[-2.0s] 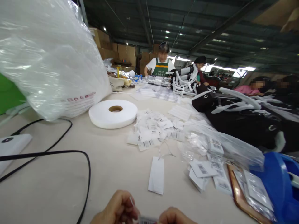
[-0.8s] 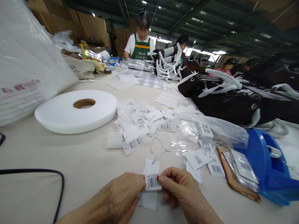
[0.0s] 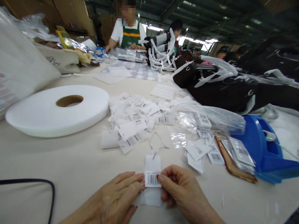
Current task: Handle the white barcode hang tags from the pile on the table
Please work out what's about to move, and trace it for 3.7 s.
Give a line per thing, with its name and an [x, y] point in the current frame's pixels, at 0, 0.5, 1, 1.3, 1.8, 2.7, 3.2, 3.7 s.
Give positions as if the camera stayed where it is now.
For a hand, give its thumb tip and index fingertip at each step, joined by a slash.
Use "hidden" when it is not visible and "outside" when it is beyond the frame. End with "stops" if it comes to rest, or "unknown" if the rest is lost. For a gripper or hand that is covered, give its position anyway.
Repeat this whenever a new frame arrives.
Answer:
left hand: [132, 198]/[146, 188] [128, 198]/[145, 191] [126, 206]/[145, 194] [127, 208]/[144, 194] [126, 208]/[146, 192] [125, 200]/[138, 192] [140, 213]/[146, 179] [145, 197]/[151, 179]
right hand: [158, 174]/[159, 182] [158, 175]/[159, 181] [158, 178]/[158, 183] [160, 180]/[158, 183] [161, 179]/[160, 183] [156, 184]/[147, 184] [157, 197]/[146, 188] [163, 205]/[150, 199]

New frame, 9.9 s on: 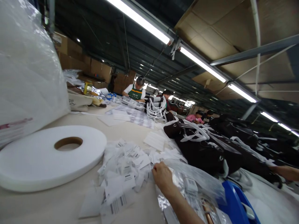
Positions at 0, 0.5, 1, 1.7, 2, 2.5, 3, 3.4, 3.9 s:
white barcode hang tag with string loop: hidden [166, 175] outside outside hidden hidden hidden hidden hidden
right hand: [152, 165]/[153, 168] [173, 150]/[173, 156] [191, 184]/[189, 188] [217, 216]/[210, 217] outside/[220, 223] outside outside [214, 217]/[208, 217] [227, 206]/[222, 209]

